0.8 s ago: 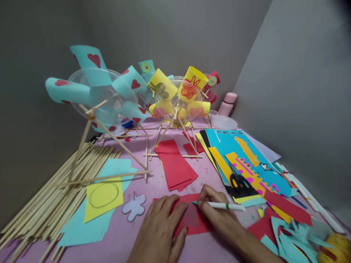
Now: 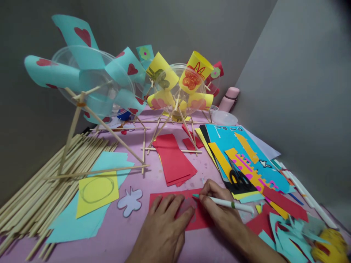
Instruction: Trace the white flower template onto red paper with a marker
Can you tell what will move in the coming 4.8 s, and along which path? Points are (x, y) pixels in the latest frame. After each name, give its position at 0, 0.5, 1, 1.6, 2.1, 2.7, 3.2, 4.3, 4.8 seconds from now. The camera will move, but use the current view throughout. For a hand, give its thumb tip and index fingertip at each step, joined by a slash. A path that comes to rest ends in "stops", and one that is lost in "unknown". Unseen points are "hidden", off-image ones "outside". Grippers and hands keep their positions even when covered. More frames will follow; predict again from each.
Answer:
white marker with green tip: (224, 202) (222, 200) (220, 204) (219, 203) (220, 202) (222, 202) (223, 203) (229, 200) (225, 215)
left hand: (178, 223)/(194, 209) (177, 226)/(194, 211) (176, 224)/(194, 208) (178, 223)/(194, 207) (178, 222)/(194, 207) (178, 222)/(194, 208) (175, 223)/(194, 208) (168, 221)/(183, 202) (168, 223)/(183, 202)
right hand: (203, 197)/(205, 203) (200, 195)/(203, 202) (201, 201)/(201, 206) (201, 200)/(200, 206) (203, 199)/(204, 207) (205, 200)/(207, 206) (206, 202)/(209, 207) (210, 201)/(212, 205) (207, 217)/(207, 223)

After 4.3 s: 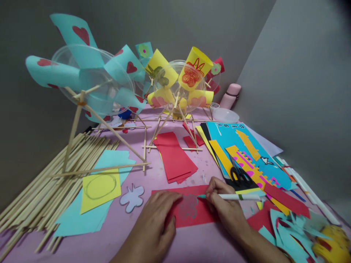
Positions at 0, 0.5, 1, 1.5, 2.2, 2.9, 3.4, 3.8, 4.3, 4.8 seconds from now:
white marker with green tip: (229, 197) (225, 211) (225, 215) (223, 217) (222, 218) (223, 217) (225, 218) (223, 220) (221, 221) (220, 223)
left hand: (169, 217)/(183, 199) (169, 218)/(184, 199) (169, 217)/(184, 199) (178, 221)/(185, 199) stops
right hand: (210, 197)/(213, 202) (207, 213)/(207, 219) (204, 216)/(205, 221) (202, 218)/(202, 222) (202, 217)/(202, 224) (204, 219)/(206, 223) (203, 218)/(205, 224) (203, 218)/(202, 223) (202, 221)/(202, 225) (200, 222)/(202, 227)

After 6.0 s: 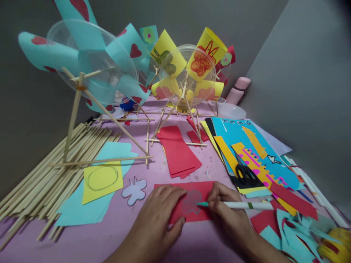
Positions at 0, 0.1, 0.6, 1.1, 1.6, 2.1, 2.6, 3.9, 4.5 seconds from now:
white marker with green tip: (235, 205) (237, 202) (230, 214) (229, 213) (235, 206) (221, 220) (218, 221) (242, 193) (232, 198)
left hand: (180, 216)/(188, 195) (179, 216)/(188, 194) (178, 215)/(188, 193) (179, 216)/(188, 195) (174, 215)/(185, 191) (170, 216)/(185, 192) (171, 218)/(186, 193) (171, 208)/(174, 183) (164, 195)/(164, 179)
right hand: (210, 205)/(214, 211) (213, 205)/(217, 210) (209, 214)/(210, 221) (210, 213)/(212, 219) (212, 204)/(214, 211) (199, 209)/(201, 217) (196, 210)/(198, 217) (219, 176)/(219, 180) (214, 192)/(214, 187)

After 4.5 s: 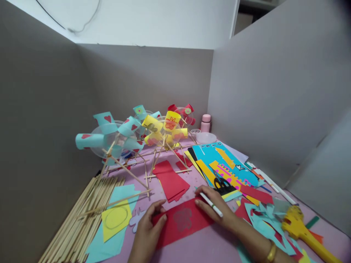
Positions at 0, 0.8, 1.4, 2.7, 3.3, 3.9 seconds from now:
white marker with green tip: (210, 202) (229, 208) (227, 212) (228, 213) (229, 213) (225, 211)
red paper strip with flower drawing: (182, 221) (185, 206) (178, 199) (180, 200) (181, 201) (184, 210)
left hand: (166, 213)/(165, 203) (158, 209)/(159, 200) (155, 210)/(154, 203) (158, 209)/(157, 201) (159, 208)/(158, 201) (166, 215)/(160, 202)
right hand: (197, 201)/(197, 198) (210, 189)/(213, 190) (205, 198)/(210, 196) (208, 197)/(210, 196) (208, 196)/(211, 196) (208, 198)/(211, 200)

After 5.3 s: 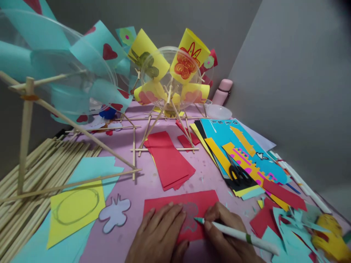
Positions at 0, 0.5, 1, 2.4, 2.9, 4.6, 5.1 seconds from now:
white marker with green tip: (235, 233) (233, 234) (235, 235) (237, 245) (237, 238) (240, 238) (242, 229)
left hand: (184, 239)/(185, 214) (183, 238)/(185, 213) (184, 238)/(185, 213) (184, 238)/(185, 214) (184, 239)/(185, 214) (184, 238)/(184, 214) (178, 238)/(177, 208)
right hand: (207, 222)/(211, 232) (206, 220)/(210, 232) (207, 222)/(212, 234) (209, 230)/(210, 247) (206, 222)/(212, 233) (210, 225)/(214, 240) (210, 219)/(216, 233)

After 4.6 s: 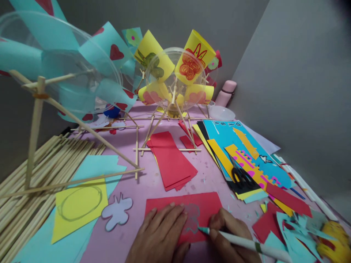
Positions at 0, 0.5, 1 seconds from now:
white marker with green tip: (242, 242) (244, 233) (239, 252)
left hand: (186, 240)/(186, 215) (179, 239)/(178, 209) (178, 238)/(178, 212)
right hand: (212, 228)/(216, 243) (212, 221)/(218, 236) (206, 235)/(213, 250)

